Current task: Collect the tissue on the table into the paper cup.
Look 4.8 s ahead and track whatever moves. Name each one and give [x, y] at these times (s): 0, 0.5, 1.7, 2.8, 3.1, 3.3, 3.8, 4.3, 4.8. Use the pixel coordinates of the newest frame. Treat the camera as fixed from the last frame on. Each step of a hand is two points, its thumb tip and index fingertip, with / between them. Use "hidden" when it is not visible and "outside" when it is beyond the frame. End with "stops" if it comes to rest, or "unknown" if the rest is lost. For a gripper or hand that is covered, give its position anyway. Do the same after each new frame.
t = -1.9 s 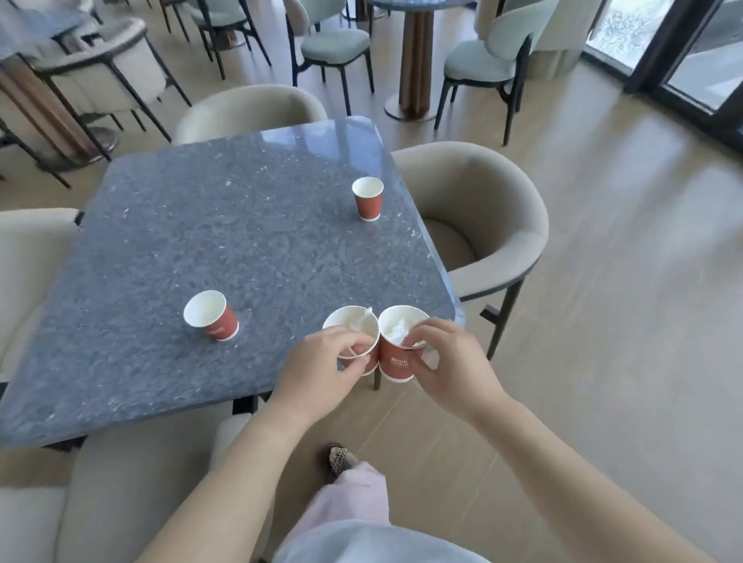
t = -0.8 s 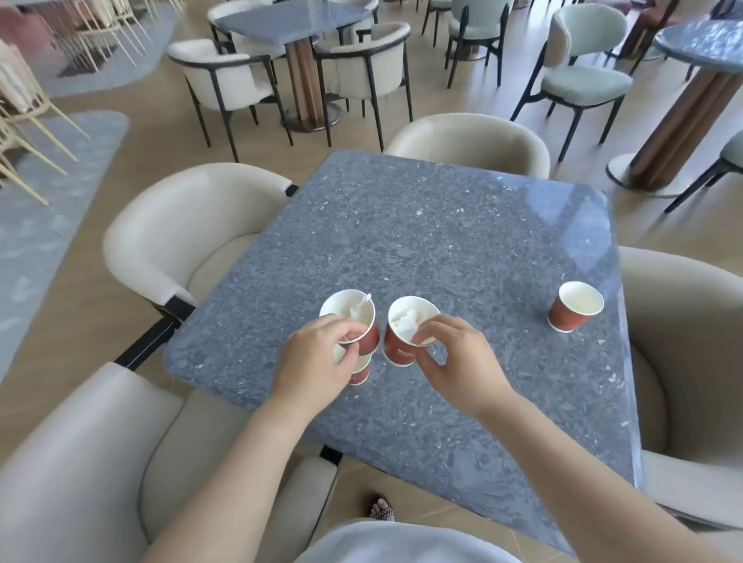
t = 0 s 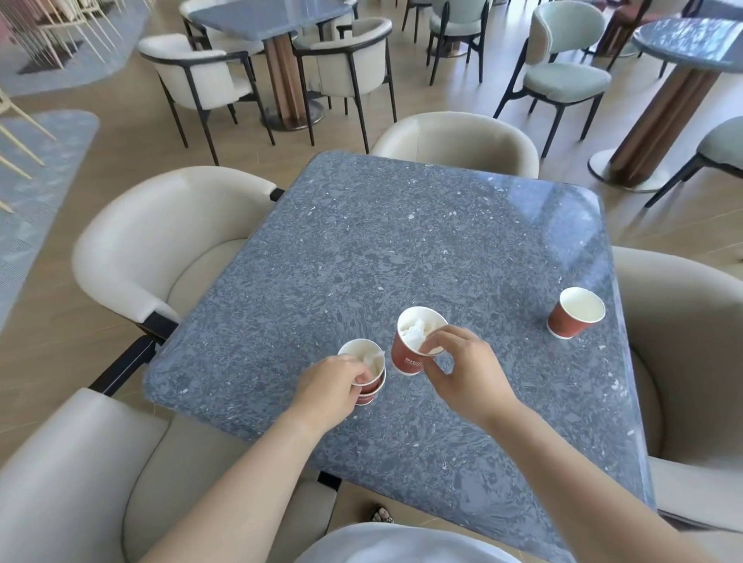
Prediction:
red paper cup with tissue inside: [363, 363] [426, 355] [541, 315] [556, 207] [467, 247] [374, 300] [301, 369] [652, 436] hidden
red paper cup with tissue inside: [418, 337] [490, 329] [588, 307] [627, 201] [546, 239] [449, 294] [379, 368] outside hidden
red paper cup: [368, 391] [425, 380] [548, 338] [556, 249] [471, 298] [381, 355] [307, 432] [612, 504] hidden
red paper cup: [575, 313] [575, 313] [569, 338] [570, 248] [500, 280] [428, 324] [378, 376] [658, 465] outside
left hand: [358, 379]/[367, 381] [416, 371]/[428, 376] [542, 333]/[549, 331] [549, 228]/[561, 212] [467, 275]/[475, 251] [375, 329]/[388, 306] [301, 396]/[324, 371] [631, 466]/[672, 444] unknown
right hand: [427, 359]/[424, 355] [496, 354]/[495, 349] [592, 325]/[587, 323] [633, 222]/[616, 214] [557, 263]/[536, 253] [465, 318]/[441, 311] [400, 395]/[376, 390] outside unknown

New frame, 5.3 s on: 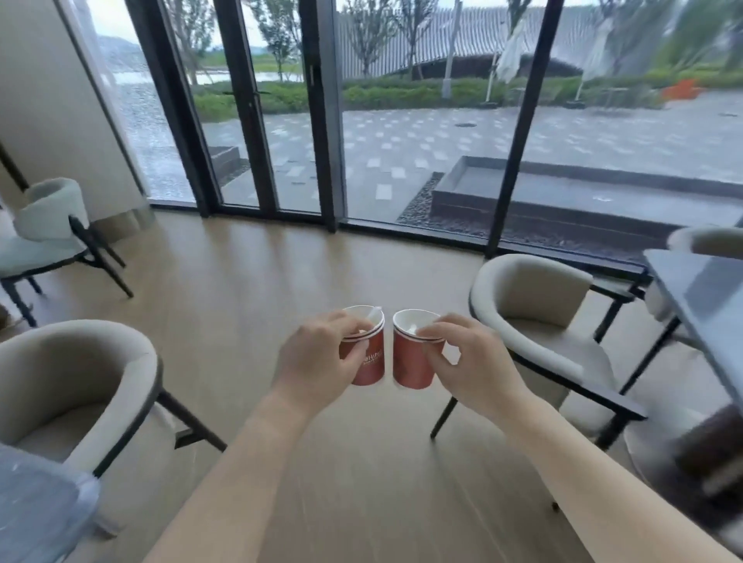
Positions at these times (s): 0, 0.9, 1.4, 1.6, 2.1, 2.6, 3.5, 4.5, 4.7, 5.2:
red paper cup with tissue inside: [366, 323] outside outside outside hidden hidden hidden hidden hidden hidden
red paper cup with tissue inside: [416, 326] outside outside outside hidden hidden hidden hidden hidden hidden
red paper cup: [368, 361] [738, 339] outside outside hidden hidden hidden hidden hidden hidden
red paper cup: [413, 362] outside outside outside hidden hidden hidden hidden hidden hidden
left hand: [363, 343]/[373, 325] outside outside outside unknown
right hand: [430, 346]/[415, 335] outside outside outside unknown

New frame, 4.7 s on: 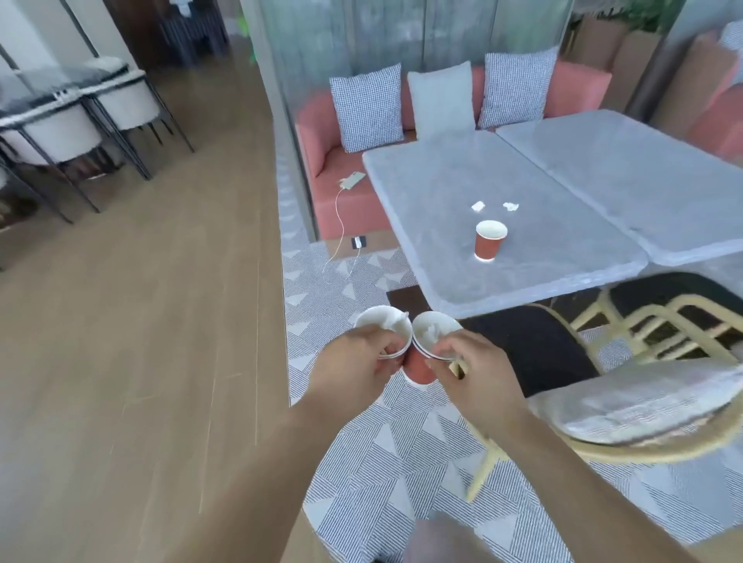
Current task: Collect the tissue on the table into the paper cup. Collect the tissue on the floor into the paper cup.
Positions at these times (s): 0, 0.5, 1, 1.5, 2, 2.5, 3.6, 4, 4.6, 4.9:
red paper cup with tissue inside: [387, 329] [434, 217] [451, 203] [457, 207] stops
red paper cup with tissue inside: [435, 334] [470, 225] [504, 203] [483, 216] [482, 209] stops
red paper cup: [391, 363] [435, 245] [453, 226] [456, 227] hidden hidden hidden [455, 221] stops
red paper cup: [420, 367] [457, 244] [491, 216] [473, 225] hidden hidden hidden hidden [478, 216] [478, 216]
crumpled white tissue: [478, 207] [478, 207] [478, 207] [478, 207] [478, 207] [479, 205] [463, 207] hidden hidden hidden
crumpled white tissue: [511, 207] [511, 207] [511, 207] [511, 207] [511, 207] [511, 207] [489, 199] hidden hidden hidden
left hand: [401, 355]/[398, 353] [440, 226]/[439, 226] [451, 210]/[453, 207] [453, 209]/[456, 207] [471, 195]/[468, 195] [482, 190]/[484, 189] [470, 195]/[476, 188] [451, 194]/[453, 190] [361, 212]/[364, 209] [329, 228]/[333, 226]
right hand: [432, 361]/[438, 358] [466, 234]/[471, 231] [499, 210]/[503, 207] [480, 221]/[479, 215] [481, 203]/[485, 201] [507, 195]/[509, 191] [488, 199]/[488, 192] [471, 198]/[470, 194] [377, 216]/[375, 212] [339, 232]/[340, 224]

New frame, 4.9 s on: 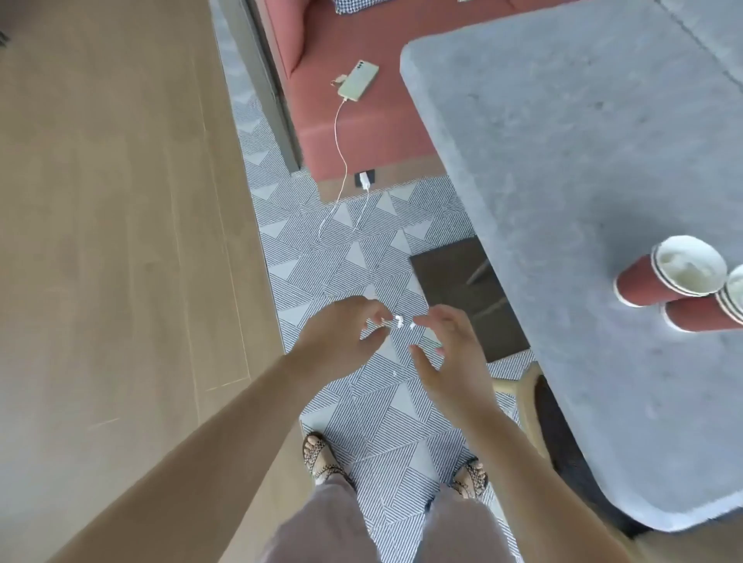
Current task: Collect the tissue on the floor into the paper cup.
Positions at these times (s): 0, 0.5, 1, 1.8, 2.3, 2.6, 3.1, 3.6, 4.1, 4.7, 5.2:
small white tissue scrap: [369, 324] [369, 324] [369, 324] [387, 320] [386, 330] hidden hidden hidden hidden hidden hidden
twisted white tissue piece: [399, 322] [399, 322] [399, 322] [399, 322] [399, 328] [410, 330] [420, 342] [417, 339] [417, 340] [418, 346] [418, 347]
left hand: [387, 327]/[393, 318] [370, 332]/[373, 324] [370, 320]/[372, 316] [379, 325]/[385, 321] [379, 336]/[386, 333] [388, 344]/[393, 341] [392, 361]/[397, 357] [391, 361]/[396, 357] [393, 368]/[401, 366] [395, 365]/[395, 364] [393, 357]/[393, 357]
right hand: [414, 344]/[412, 319] [394, 331]/[394, 318] [396, 327]/[397, 319] [407, 327]/[403, 323] [401, 328]/[396, 325] [414, 331]/[408, 325] [424, 344]/[419, 337] [415, 343]/[417, 335] [419, 342]/[415, 333] [419, 348]/[418, 336] [416, 349]/[418, 341]

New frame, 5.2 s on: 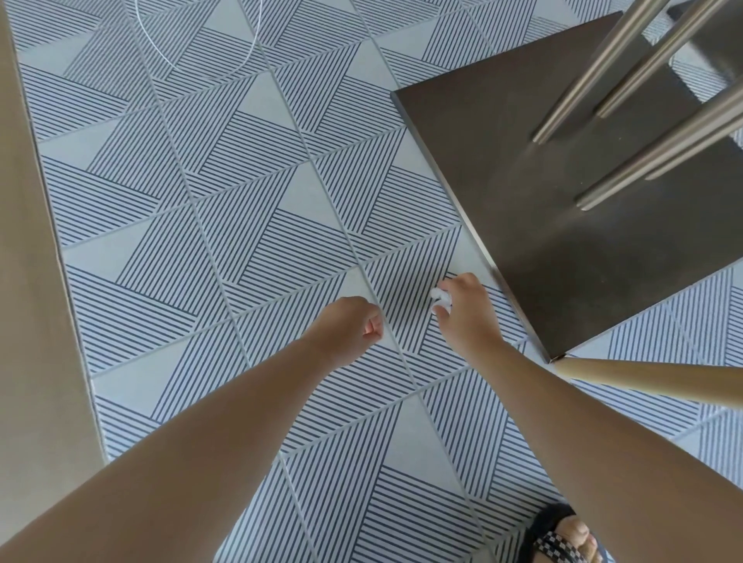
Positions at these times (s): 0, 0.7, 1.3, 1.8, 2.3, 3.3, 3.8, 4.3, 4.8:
twisted white tissue piece: [441, 300] [454, 197] [427, 313] [422, 310] [424, 311] [408, 298] hidden hidden hidden
left hand: [380, 331]/[380, 333] [299, 247]/[295, 248] [332, 312]/[330, 313] [336, 316]/[335, 317] [320, 322]/[318, 324] [320, 315]/[319, 317] unknown
right hand: [438, 303]/[439, 285] [460, 191]/[444, 193] [429, 316]/[434, 317] [422, 309]/[423, 307] [420, 313]/[418, 305] [409, 300]/[402, 297] unknown

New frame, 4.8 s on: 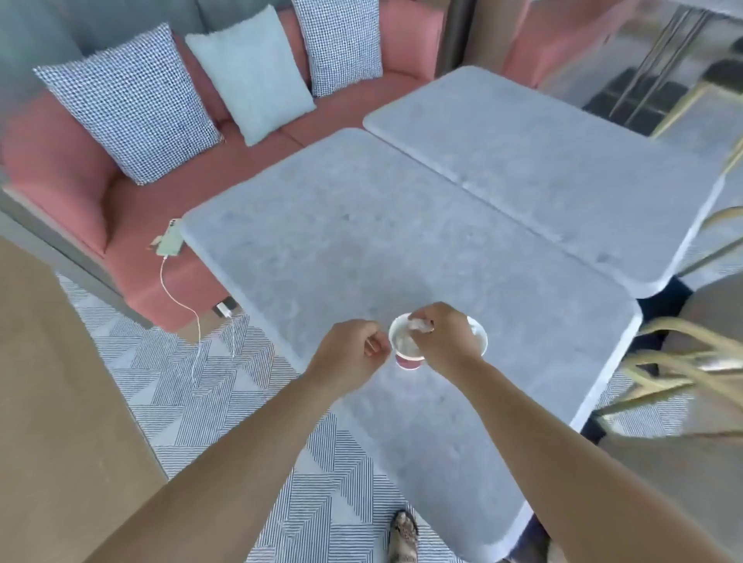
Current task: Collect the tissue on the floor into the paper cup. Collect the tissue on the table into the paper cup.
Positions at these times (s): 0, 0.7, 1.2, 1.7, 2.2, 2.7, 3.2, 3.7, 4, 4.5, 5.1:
red paper cup with tissue inside: [405, 338] [418, 334] [411, 330] [258, 395] outside hidden hidden hidden hidden hidden hidden
red paper cup with tissue inside: [475, 337] [450, 340] [450, 329] [315, 359] outside outside hidden hidden hidden hidden hidden
red paper cup: [407, 361] [409, 361] [411, 360] [276, 427] outside outside hidden hidden hidden hidden hidden
red paper cup: hidden hidden [458, 338] [276, 424] outside hidden hidden hidden hidden hidden hidden
red paper cup: hidden hidden [455, 357] [284, 446] outside hidden hidden hidden hidden hidden hidden
left hand: [384, 352]/[384, 352] [422, 352]/[422, 346] [413, 343]/[423, 335] [256, 421]/[265, 396] outside unknown
right hand: [420, 327]/[409, 320] [457, 348]/[449, 342] [458, 340]/[447, 332] [311, 398]/[288, 384] outside unknown

